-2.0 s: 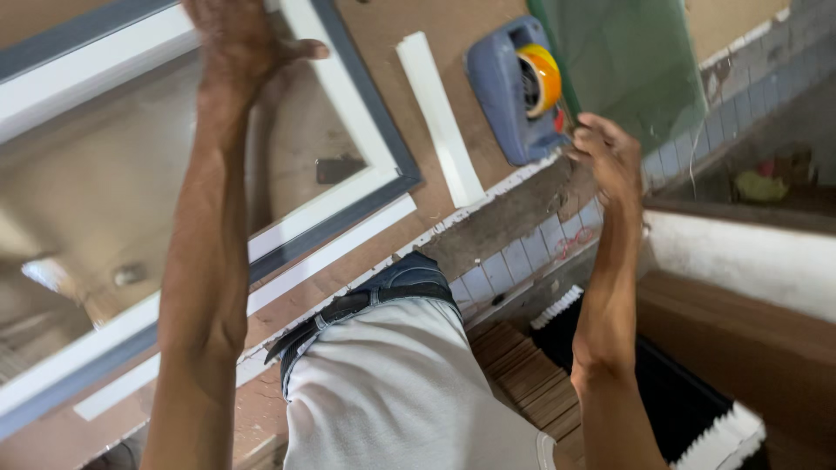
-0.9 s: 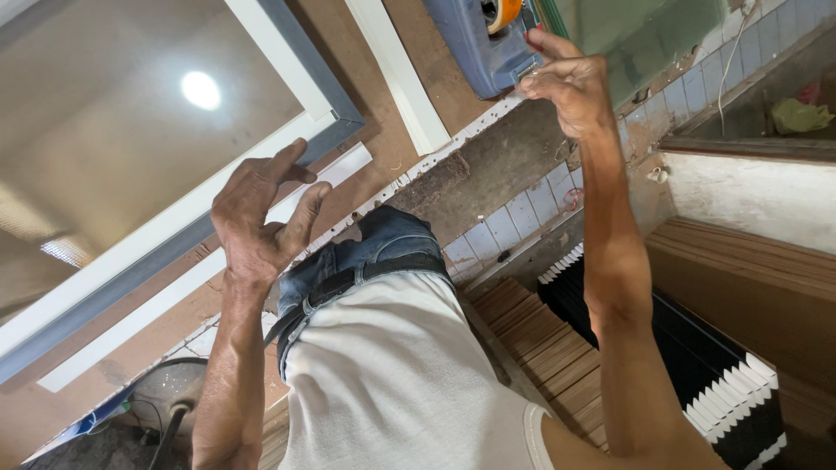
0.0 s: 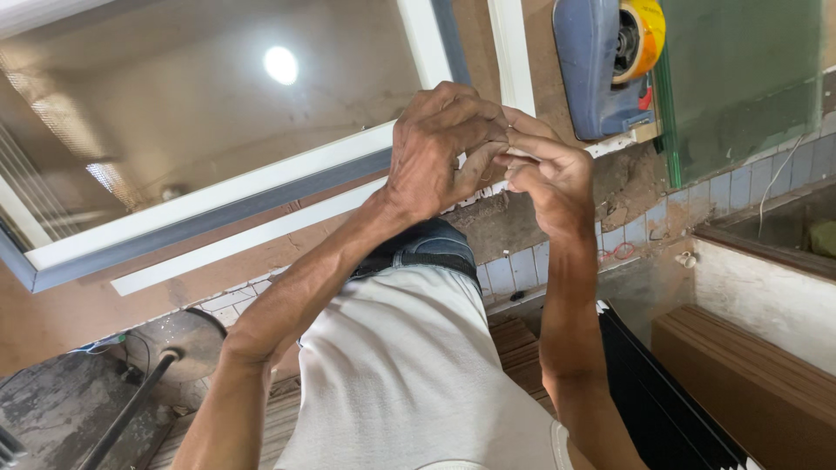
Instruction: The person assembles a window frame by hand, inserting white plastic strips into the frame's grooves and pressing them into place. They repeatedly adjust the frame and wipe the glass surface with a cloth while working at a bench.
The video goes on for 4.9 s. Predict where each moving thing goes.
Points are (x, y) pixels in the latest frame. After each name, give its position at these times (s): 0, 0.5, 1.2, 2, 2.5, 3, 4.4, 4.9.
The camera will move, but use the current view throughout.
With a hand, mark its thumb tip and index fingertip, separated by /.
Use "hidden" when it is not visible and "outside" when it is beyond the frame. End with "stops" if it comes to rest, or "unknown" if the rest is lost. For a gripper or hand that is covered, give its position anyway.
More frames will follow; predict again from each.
small piece of clear tape: (507, 134) (461, 104) (458, 102) (453, 104) hidden hidden (445, 92) hidden
small piece of clear tape: hidden hidden hidden hidden hidden hidden (625, 106) (519, 129)
left hand: (494, 150)/(499, 138) (449, 100)/(453, 85) (425, 124)/(449, 90) (427, 121)/(458, 106) (439, 117)/(446, 113) (454, 108)/(447, 88) (473, 205)/(465, 184) (477, 162)/(469, 122)
right hand: (519, 171)/(506, 133) (479, 119)/(476, 107) (473, 147)/(466, 132) (473, 141)/(462, 133) (528, 185)/(525, 166) (667, 119)/(672, 105) (619, 126)/(617, 120) (551, 153)/(529, 120)

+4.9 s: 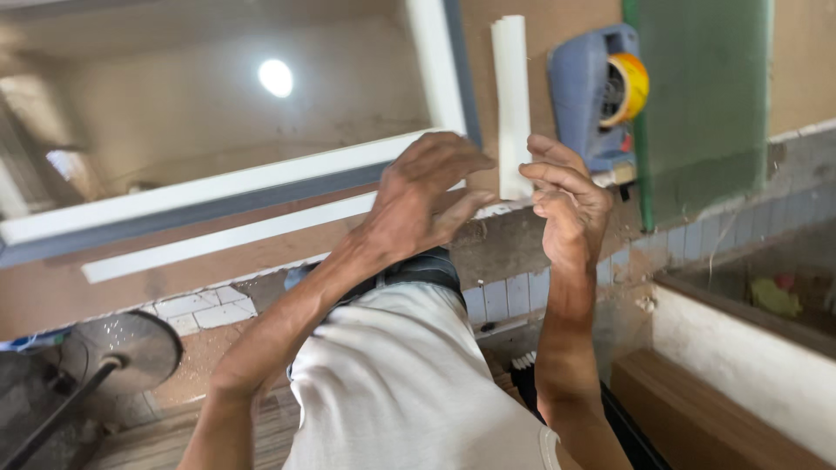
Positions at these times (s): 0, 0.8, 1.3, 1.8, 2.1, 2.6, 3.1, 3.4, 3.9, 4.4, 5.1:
short white plastic strip: hidden hidden hidden (563, 98) (569, 77) (199, 55) (71, 114) (70, 112) (92, 113) (96, 121) (96, 121)
small piece of clear tape: (520, 176) hidden hidden hidden hidden hidden outside outside (6, 46) (95, 1) outside
right hand: (546, 201)/(530, 169) (57, 97)/(26, 34) (341, 102)/(346, 74) (558, 134)/(574, 137) (561, 124)/(573, 128) (244, 126)/(246, 103) (81, 192)/(74, 153) (73, 186)/(60, 147) (85, 132)/(41, 74) (81, 131)/(43, 67) (79, 131)/(37, 66)

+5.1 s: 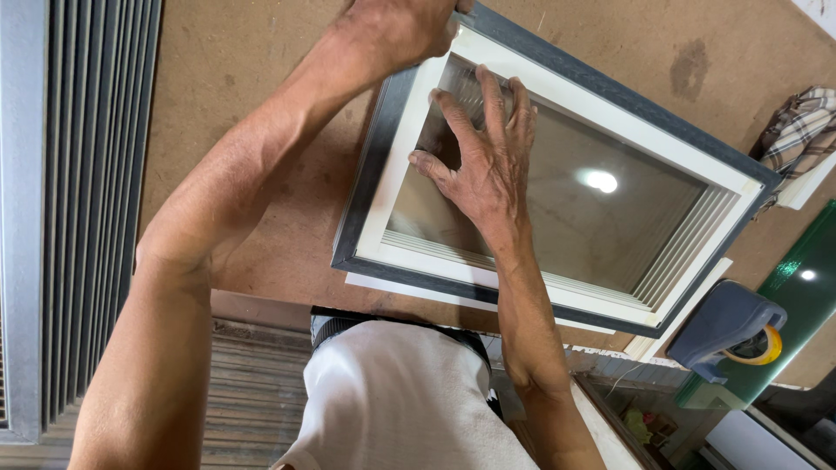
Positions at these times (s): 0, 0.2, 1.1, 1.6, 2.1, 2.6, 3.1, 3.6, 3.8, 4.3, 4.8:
small piece of clear tape: hidden hidden hidden hidden hidden hidden (709, 395) (734, 433) (671, 425) (356, 357) (323, 323)
left hand: (449, 11)/(463, 5) (440, 9)/outside (453, 74)/(464, 14) unknown
right hand: (409, 164)/(434, 103) (407, 165)/(432, 101) (406, 170)/(432, 106) (460, 182)/(515, 113) (734, 402)/(733, 392) (721, 395)/(722, 385) (703, 401)/(708, 397) outside/(736, 438) (722, 460)/(689, 422) (449, 329)/(451, 296) (356, 303)/(320, 287)

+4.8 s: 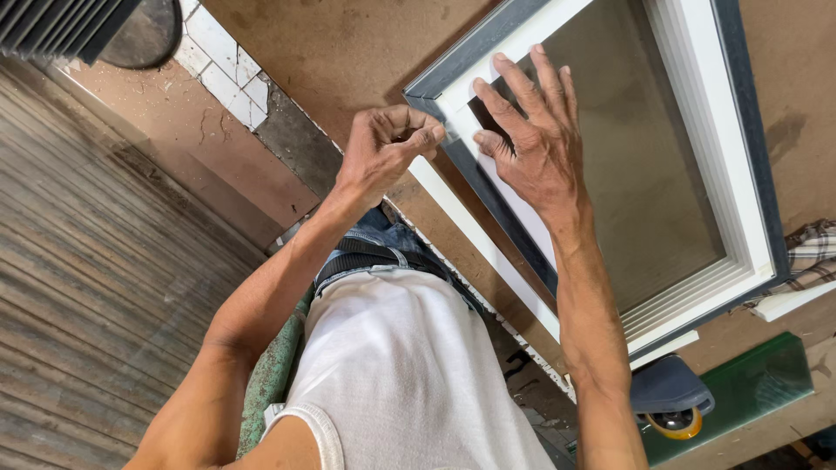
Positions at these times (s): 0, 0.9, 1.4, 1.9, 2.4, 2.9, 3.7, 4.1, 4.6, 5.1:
grey window frame with glass: (614, 157) (614, 157) (614, 157) (614, 157) (614, 157) (624, 182) (626, 186) (605, 191) (642, 191) (642, 191)
small piece of clear tape: (447, 133) (441, 122) (452, 117) (447, 117) (457, 105) hidden hidden hidden hidden hidden
left hand: (439, 131)/(436, 134) (425, 118)/(423, 121) (453, 110)/(448, 65) (447, 108)/(438, 68) (449, 101)/(440, 61) (483, 103)/(485, 107) (493, 100)/(488, 102) (489, 151)/(477, 167) outside outside
right hand: (473, 141)/(469, 93) (471, 140)/(450, 119) (458, 129)/(466, 123) (449, 134)/(461, 115) (440, 102)/(470, 87) (649, 361)/(706, 366) (634, 367)/(648, 367) (617, 366)/(636, 366) (597, 359)/(606, 364) (602, 364)/(623, 359)

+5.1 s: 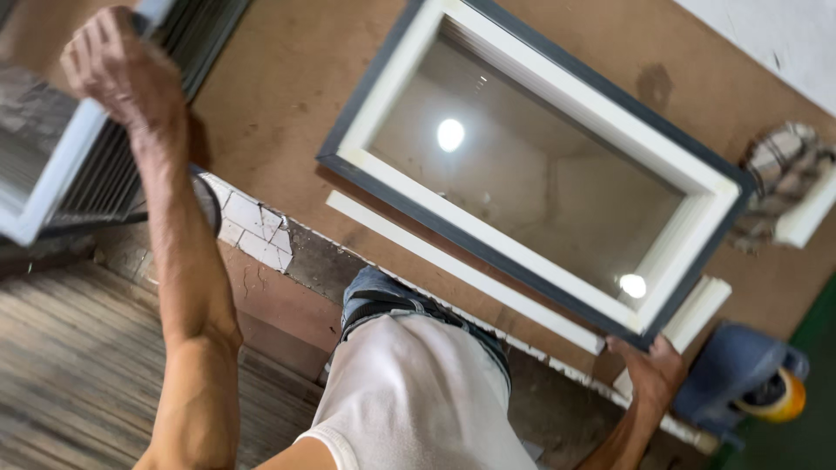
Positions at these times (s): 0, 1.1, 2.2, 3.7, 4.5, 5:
grey window frame: (46, 117) (536, 157) (513, 195) (522, 166) stops
clear glass pane: hidden hidden hidden (763, 418) (662, 235) (503, 183)
left hand: (114, 40)/(118, 20) (378, 208)/(334, 127) (335, 190)/(307, 161) (635, 351)/(637, 346) unknown
right hand: (610, 335)/(635, 324) (627, 341)/(690, 316) (625, 345)/(655, 332) outside outside/(834, 456) (661, 308)/(681, 282)

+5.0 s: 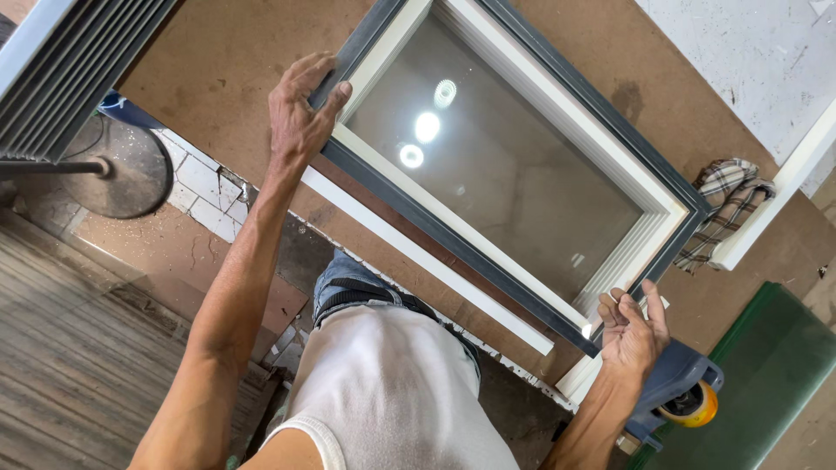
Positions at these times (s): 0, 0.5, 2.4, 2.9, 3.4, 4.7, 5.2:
grey window frame: (503, 157) (503, 157) (520, 168) (498, 131) (481, 121) (464, 136) hidden
clear glass pane: (490, 176) (506, 173) (461, 139) stops
plaid cloth: (722, 209) (722, 209) (722, 209) (722, 209) hidden (489, 191) hidden
left hand: (347, 86)/(332, 64) (365, 117)/(341, 79) (404, 152)/(375, 83) (346, 93)/(326, 60) (308, 50)/(302, 65) (313, 36)/(301, 25) unknown
right hand: (625, 300)/(645, 279) (630, 297)/(650, 278) (636, 360)/(654, 359) (757, 262)/(794, 258) unknown

